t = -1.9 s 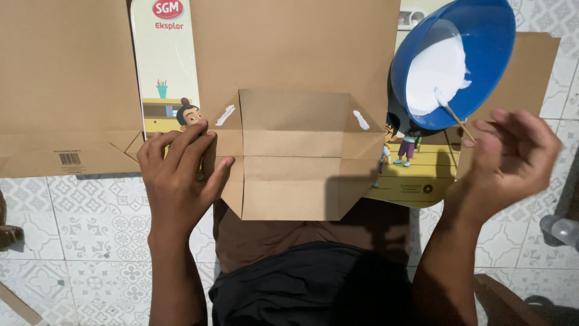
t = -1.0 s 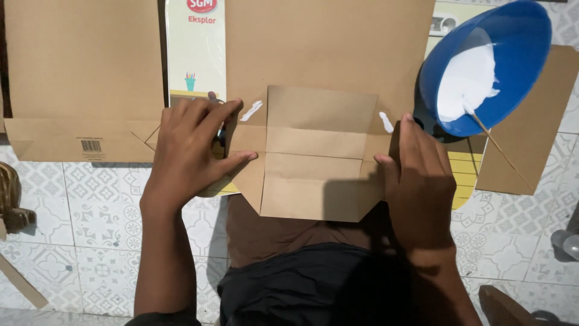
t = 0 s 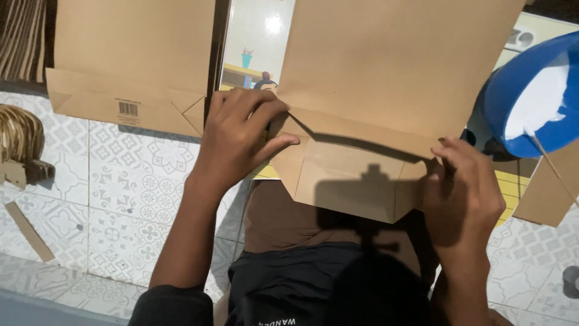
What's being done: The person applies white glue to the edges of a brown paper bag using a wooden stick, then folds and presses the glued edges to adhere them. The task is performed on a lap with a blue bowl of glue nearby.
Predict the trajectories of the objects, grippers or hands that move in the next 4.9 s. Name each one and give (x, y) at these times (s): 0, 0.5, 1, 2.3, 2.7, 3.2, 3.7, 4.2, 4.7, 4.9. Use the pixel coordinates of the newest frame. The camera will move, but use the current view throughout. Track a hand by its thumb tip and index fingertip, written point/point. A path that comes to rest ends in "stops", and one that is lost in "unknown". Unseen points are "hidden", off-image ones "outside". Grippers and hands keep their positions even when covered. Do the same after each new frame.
left hand: (301, 138)/(283, 111) (288, 136)/(283, 114) (301, 160)/(297, 109) (328, 177)/(320, 117) (334, 176)/(316, 117) (350, 167)/(357, 116) (353, 169)/(358, 113) (371, 176)/(384, 127) (370, 173)/(381, 115) (368, 172)/(377, 115)
right hand: (443, 164)/(445, 148) (400, 184)/(399, 164) (385, 186)/(381, 152) (357, 182)/(363, 140) (341, 174)/(376, 134) (344, 170)/(365, 134) (383, 164)/(431, 135) (379, 166)/(430, 134) (356, 190)/(395, 152) (366, 181)/(413, 146)

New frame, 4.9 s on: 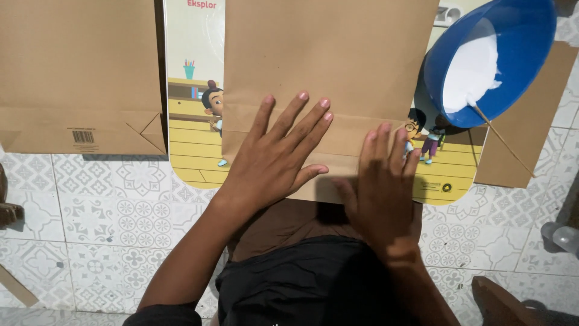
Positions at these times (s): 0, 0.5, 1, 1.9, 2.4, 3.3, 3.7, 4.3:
left hand: (329, 168)/(328, 112) (347, 176)/(364, 136) (353, 197)/(364, 131) (355, 197)/(359, 132) (350, 193)/(368, 139) (347, 200)/(365, 133) (343, 198)/(362, 126) (330, 181)/(339, 121)
right hand: (333, 177)/(371, 137) (344, 164)/(385, 127) (344, 185)/(367, 148) (346, 184)/(368, 144) (349, 173)/(384, 129) (334, 188)/(366, 146) (331, 192)/(357, 154) (325, 193)/(349, 162)

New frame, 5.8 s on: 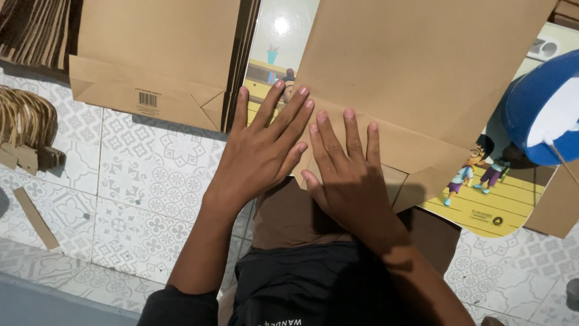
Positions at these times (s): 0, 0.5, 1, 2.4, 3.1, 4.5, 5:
brown paper bag: (409, 98) (407, 97) (407, 96) (406, 97) (400, 98) (391, 98) (389, 98)
left hand: (306, 143)/(310, 100) (306, 145)/(311, 102) (313, 157)/(312, 108) (318, 164)/(315, 111) (331, 166)/(334, 116) (377, 162)/(389, 114) (380, 164)/(388, 113)
right hand: (306, 173)/(315, 128) (306, 177)/(317, 133) (308, 179)/(317, 136) (309, 181)/(321, 137) (333, 176)/(367, 131) (384, 172)/(434, 134) (378, 192)/(419, 147)

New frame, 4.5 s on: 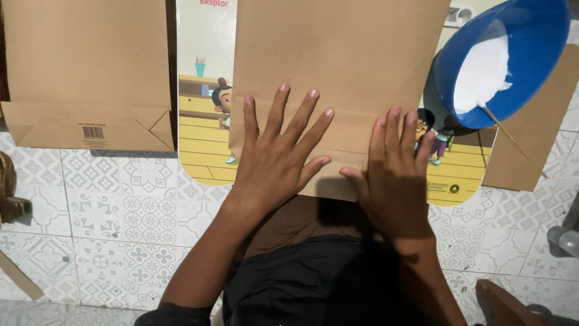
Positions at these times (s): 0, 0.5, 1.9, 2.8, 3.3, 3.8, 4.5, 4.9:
wooden glue stick: (515, 141) (515, 141) (515, 141) (520, 121) (513, 120) (512, 113) (510, 102) (504, 115)
left hand: (331, 157)/(330, 109) (334, 159)/(330, 108) (333, 156)/(328, 107) (287, 132)/(289, 102) (283, 135)/(286, 101) (280, 133)/(285, 102) (273, 138)/(282, 107) (269, 139)/(281, 107)
right hand: (340, 166)/(380, 120) (336, 186)/(370, 135) (507, 212)/(566, 221) (556, 133)/(540, 131) (539, 123)/(544, 126) (539, 120)/(548, 118) (541, 146)/(531, 130) (529, 133)/(516, 124)

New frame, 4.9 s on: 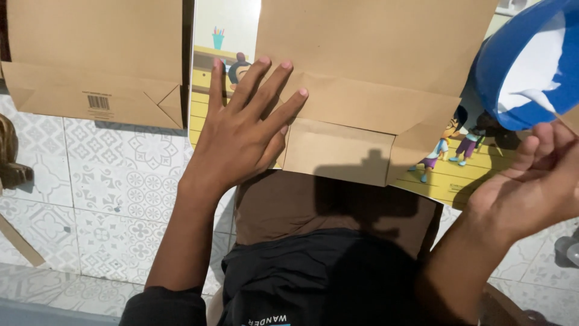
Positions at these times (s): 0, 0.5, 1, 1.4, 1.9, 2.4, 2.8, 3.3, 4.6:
wooden glue stick: (559, 119) (563, 120) (561, 121) (564, 123) (569, 122) outside (474, 163) (362, 185) (352, 189)
right hand: outside/(568, 130) outside/(565, 140) outside outside outside outside (508, 179)/(501, 170) (363, 189)/(373, 180) (345, 191)/(352, 182)

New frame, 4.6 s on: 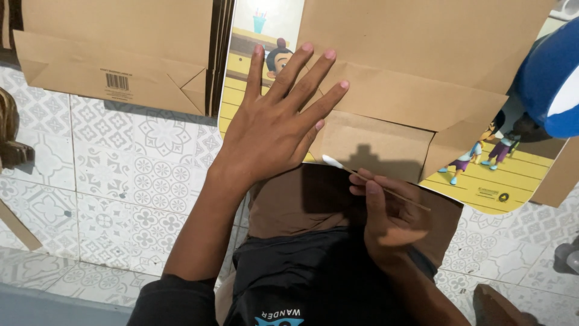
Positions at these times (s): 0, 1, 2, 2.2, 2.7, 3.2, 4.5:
wooden glue stick: (377, 185) (378, 185) (386, 187) (403, 195) (408, 195) (409, 195) (434, 198)
right hand: (370, 187)/(377, 178) (371, 189)/(380, 180) (378, 188)/(388, 180) (395, 195)/(405, 188) (396, 196)/(408, 188) (398, 194)/(405, 186) (430, 190)/(439, 189)

